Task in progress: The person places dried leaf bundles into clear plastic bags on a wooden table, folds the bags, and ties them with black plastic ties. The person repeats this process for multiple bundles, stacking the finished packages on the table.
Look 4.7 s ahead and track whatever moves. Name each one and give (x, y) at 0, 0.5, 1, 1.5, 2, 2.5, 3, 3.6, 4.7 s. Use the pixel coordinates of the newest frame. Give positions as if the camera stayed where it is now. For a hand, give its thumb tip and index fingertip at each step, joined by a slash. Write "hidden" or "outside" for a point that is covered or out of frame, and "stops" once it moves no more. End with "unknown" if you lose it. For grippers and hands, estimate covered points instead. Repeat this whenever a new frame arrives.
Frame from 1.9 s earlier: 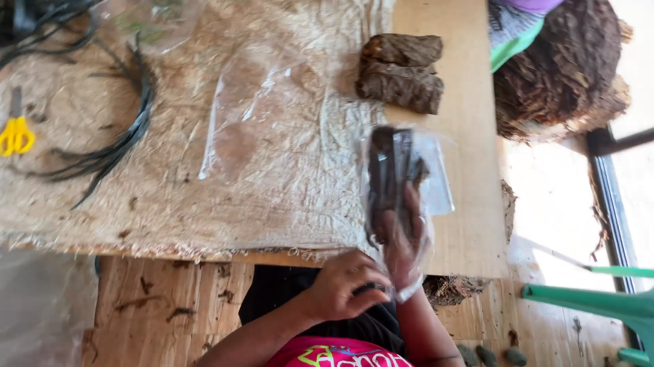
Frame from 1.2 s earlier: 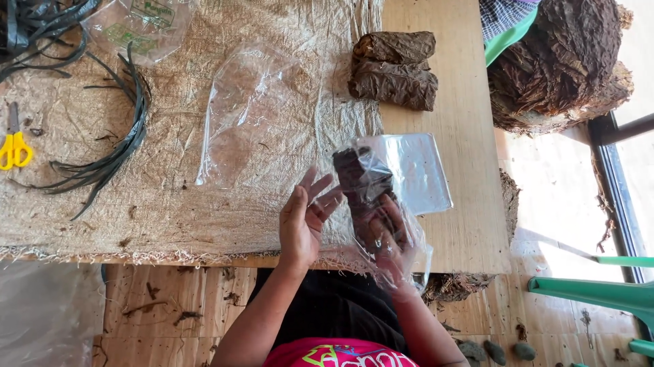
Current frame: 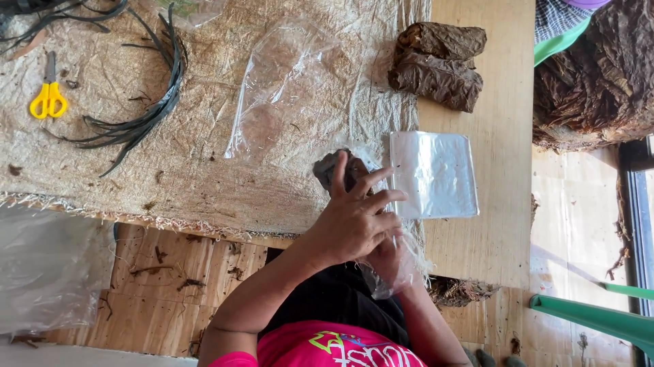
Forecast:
dried leaf bundle: (347, 183) (364, 199) (372, 191) (362, 189) (333, 166) (351, 188) (345, 177) (342, 167) (313, 164)
clear plastic bag: (383, 234) (384, 230) (387, 218) (386, 221) (398, 206) (401, 220) (407, 220) (409, 198) (410, 202)
left hand: (406, 238)/(397, 227) (344, 195)/(298, 154) (325, 177)/(318, 165) (357, 188)/(347, 167) (328, 162)/(326, 155) (341, 180)/(343, 168) (337, 172)/(335, 161) (324, 163)/(326, 156) (302, 158)/(298, 146)
right hand: (358, 227)/(360, 209) (372, 234)/(370, 214) (380, 215)/(387, 195) (373, 215)/(378, 194) (377, 227)/(402, 172) (403, 226)/(401, 204) (376, 244)/(399, 200) (422, 219)/(436, 205) (426, 193)/(429, 186)

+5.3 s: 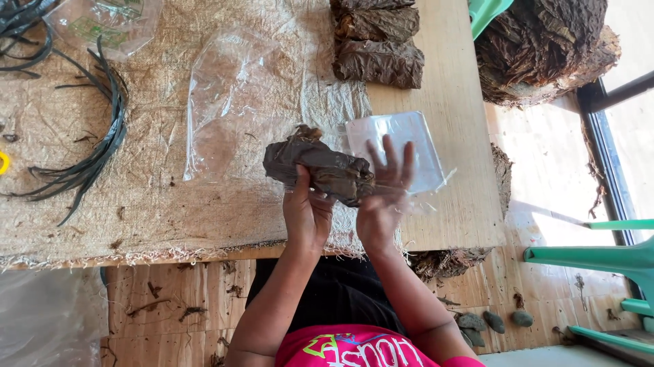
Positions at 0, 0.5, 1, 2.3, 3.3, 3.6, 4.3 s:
dried leaf bundle: (318, 168) (348, 181) (362, 184) (348, 269) (349, 270) (344, 276) hidden
clear plastic bag: (393, 186) (392, 181) (378, 187) (345, 262) (346, 265) (344, 273) (378, 255)
left hand: (302, 167)/(307, 162) (326, 181)/(325, 174) (325, 194)/(314, 173) (382, 246)/(383, 242) (380, 227)/(384, 242) (377, 251)/(371, 263) (379, 264)/(379, 267)
right hand: (372, 205)/(406, 142) (483, 204)/(482, 153) (494, 179)/(485, 180) (312, 187)/(300, 162) (352, 219)/(348, 205) (359, 216)/(357, 212) (390, 253)/(371, 239)

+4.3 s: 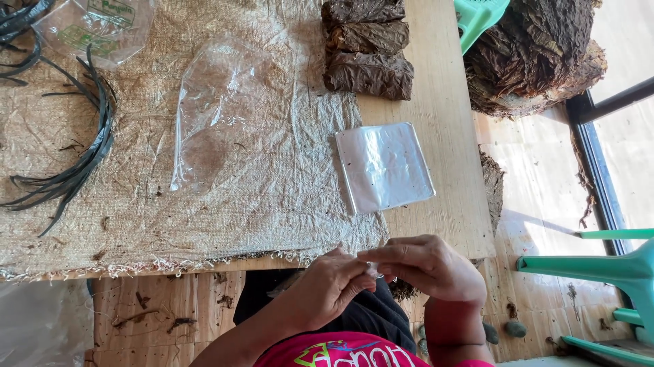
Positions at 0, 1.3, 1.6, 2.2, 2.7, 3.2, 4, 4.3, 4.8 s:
dried leaf bundle: hidden (329, 146) (354, 183) (350, 256) (348, 250) (346, 247) (329, 243) (330, 246) (334, 249)
clear plastic bag: (372, 271) (331, 151) (355, 186) (348, 260) (351, 253) (347, 249) (330, 249) (331, 251) (334, 253)
left hand: (373, 280)/(373, 283) (345, 187)/(340, 185) (363, 218)/(352, 203) (349, 208)/(354, 206) (341, 207)/(342, 202) (340, 197)/(340, 196) (331, 186)/(328, 180) (336, 191)/(333, 185) (337, 192)/(334, 186)
right hand: (384, 269)/(364, 254) (346, 189)/(352, 195) (354, 219)/(360, 221) (357, 212)/(347, 213) (347, 195)/(341, 202) (346, 196)/(348, 196) (340, 188)/(335, 179) (339, 191)/(338, 187) (342, 189)/(341, 188)

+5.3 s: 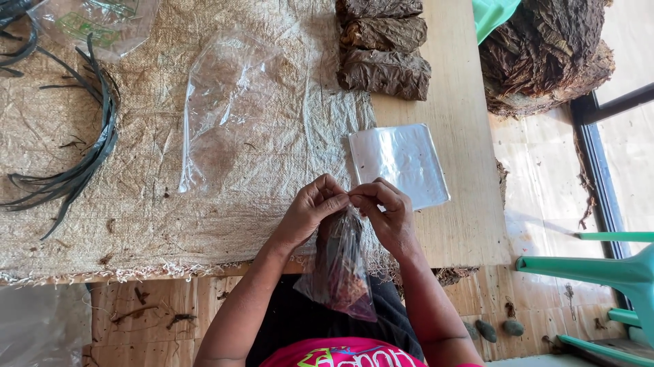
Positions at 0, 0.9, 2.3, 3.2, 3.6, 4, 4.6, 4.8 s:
dried leaf bundle: (341, 260) (336, 233) (338, 229) (330, 216) (316, 185) (325, 164) (333, 171) (341, 172)
clear plastic bag: (339, 263) (338, 231) (339, 233) (331, 218) (320, 185) (327, 166) (333, 174) (341, 175)
left hand: (348, 197)/(345, 196) (326, 177)/(327, 158) (302, 161)/(298, 167) (290, 162)/(288, 161) (250, 159)/(251, 156) (300, 163)/(277, 149) (310, 171)/(284, 147) (313, 175)/(297, 140)
right hand: (353, 194)/(351, 195) (347, 206)/(352, 170) (346, 238)/(343, 195) (372, 233)/(352, 193) (360, 221)/(372, 181) (369, 197)/(391, 160) (377, 200)/(390, 157) (386, 185)/(391, 177)

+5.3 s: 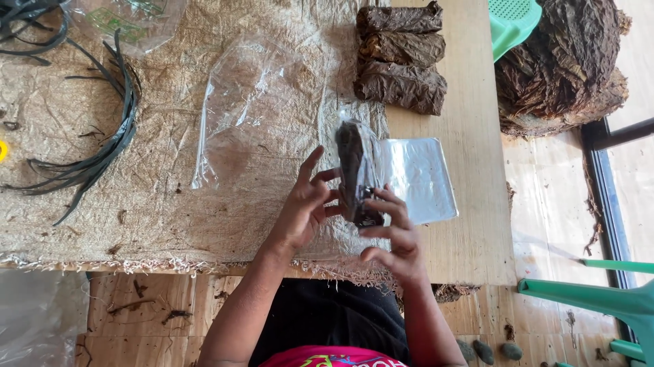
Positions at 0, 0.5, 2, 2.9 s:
dried leaf bundle: (359, 173) (344, 193) (328, 175) (367, 265)
clear plastic bag: (361, 171) (348, 192) (328, 178) (361, 270)
left hand: (318, 182)/(324, 147) (356, 202)/(347, 185) (332, 187)/(316, 168) (369, 269)/(386, 233)
right hand: (357, 259)/(356, 232) (362, 241)/(398, 183) (348, 232)/(364, 203) (416, 217)/(408, 196)

